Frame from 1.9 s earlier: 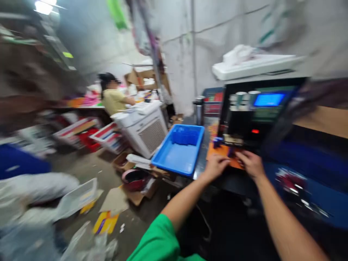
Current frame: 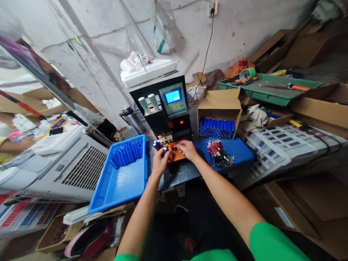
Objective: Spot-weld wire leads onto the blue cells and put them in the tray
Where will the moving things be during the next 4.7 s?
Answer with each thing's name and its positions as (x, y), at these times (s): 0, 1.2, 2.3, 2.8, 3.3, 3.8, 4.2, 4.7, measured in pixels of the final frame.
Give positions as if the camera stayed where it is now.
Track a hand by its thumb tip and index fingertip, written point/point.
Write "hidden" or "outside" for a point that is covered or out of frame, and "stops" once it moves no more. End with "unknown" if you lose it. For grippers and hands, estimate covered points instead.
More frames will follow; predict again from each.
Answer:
red and black wire lead: (175, 146) (172, 144) (171, 145) (172, 145) (172, 145) (175, 148) (176, 149) (165, 149)
right hand: (175, 144)/(178, 149) (170, 143)/(171, 146) (170, 144)/(172, 147) (170, 144)/(172, 147) (169, 143)/(172, 146) (173, 150)/(174, 150) (173, 151)/(174, 150) (188, 164)/(188, 167)

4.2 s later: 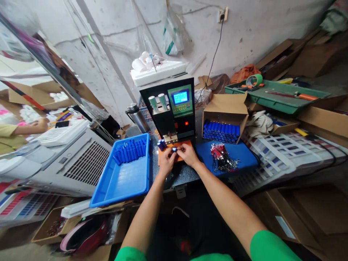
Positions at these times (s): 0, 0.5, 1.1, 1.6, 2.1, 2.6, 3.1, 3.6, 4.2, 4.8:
blue cylindrical battery cell: (174, 150) (174, 150) (203, 124) (206, 118) hidden hidden hidden hidden hidden hidden
red and black wire lead: (180, 149) (170, 148) hidden hidden hidden hidden hidden hidden hidden hidden
left hand: (176, 152)/(177, 149) (176, 152)/(172, 147) (207, 124)/(205, 119) (202, 126)/(206, 118) (203, 144)/(202, 142) (173, 156)/(172, 155) stops
right hand: (177, 150)/(178, 150) (192, 165)/(191, 167) (200, 197)/(198, 197) (204, 195)/(202, 195) (205, 196)/(203, 197) (200, 188)/(199, 192) (219, 140)/(217, 142) (217, 140)/(215, 141) (222, 141)/(223, 145) (223, 143)/(223, 147)

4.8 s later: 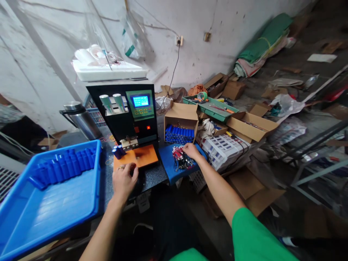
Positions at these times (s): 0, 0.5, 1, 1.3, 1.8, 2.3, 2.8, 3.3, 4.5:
red and black wire lead: hidden hidden hidden hidden (176, 149) (185, 133) (154, 159) (145, 168) (151, 169)
left hand: (137, 167)/(135, 166) (137, 167)/(135, 165) (136, 167)/(135, 166) (137, 167)/(135, 165) (137, 167)/(135, 165) (136, 167)/(135, 165) (151, 168)/(153, 164) (145, 173)/(147, 174) (122, 159)/(115, 160)
right hand: (183, 149)/(183, 152) (181, 149)/(182, 153) (183, 147)/(183, 148) (182, 146)/(181, 148) (178, 147)/(176, 148) (185, 130)/(186, 131) (157, 154)/(157, 154) (143, 172)/(144, 169) (149, 170)/(150, 172)

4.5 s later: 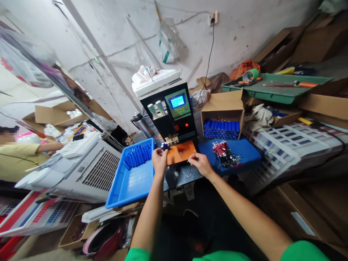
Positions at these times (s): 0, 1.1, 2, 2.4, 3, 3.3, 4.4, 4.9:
blue cylindrical battery cell: (164, 148) (175, 147) (174, 148) (174, 148) (175, 148) (175, 148) stops
red and black wire lead: (191, 159) (179, 143) (178, 144) (178, 144) (180, 146) (180, 146) (180, 147) (184, 150)
left hand: (168, 149)/(163, 149) (179, 150)/(177, 145) (178, 150)/(177, 145) (178, 150)/(177, 145) (179, 149)/(177, 145) (179, 149)/(177, 146) (179, 151)/(176, 146) (181, 159)/(181, 159)
right hand: (188, 159)/(190, 162) (179, 142)/(180, 144) (177, 144)/(177, 145) (177, 144)/(177, 145) (179, 148)/(181, 150) (179, 148)/(183, 151) stops

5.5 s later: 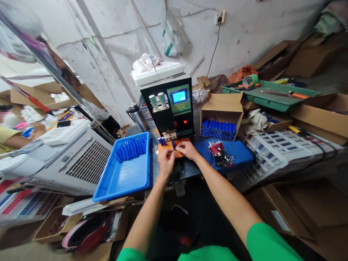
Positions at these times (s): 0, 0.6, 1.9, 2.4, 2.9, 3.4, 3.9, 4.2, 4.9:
red and black wire lead: (176, 150) (179, 143) (175, 141) (175, 141) (175, 142) (175, 141) (179, 146) stops
left hand: (174, 152)/(174, 153) (174, 150)/(174, 145) stops
right hand: (176, 148)/(177, 149) (180, 140)/(181, 144) (173, 139)/(175, 143) (174, 141)/(175, 143) (173, 141)/(175, 143) (173, 142)/(175, 144) (180, 147)/(180, 149) stops

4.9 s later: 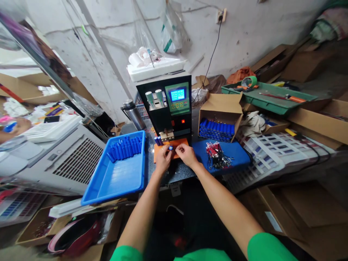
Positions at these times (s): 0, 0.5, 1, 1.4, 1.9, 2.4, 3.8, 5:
blue cylindrical battery cell: (170, 149) (170, 148) (167, 150) (171, 147) (205, 118) (205, 117) hidden hidden
red and black wire lead: (177, 149) (177, 149) (176, 149) (165, 146) hidden hidden hidden hidden
left hand: (172, 150)/(173, 145) (173, 149)/(173, 147) (170, 151)/(165, 144) (171, 148)/(168, 144) (206, 121)/(204, 115) (204, 125)/(208, 116) (175, 148)/(174, 148) (180, 150)/(180, 148)
right hand: (177, 149)/(177, 151) (176, 150)/(176, 151) (176, 149)/(177, 151) (185, 158)/(184, 162) (188, 202)/(188, 203) (189, 199)/(189, 199) (210, 139)/(209, 140) (206, 133)/(207, 136)

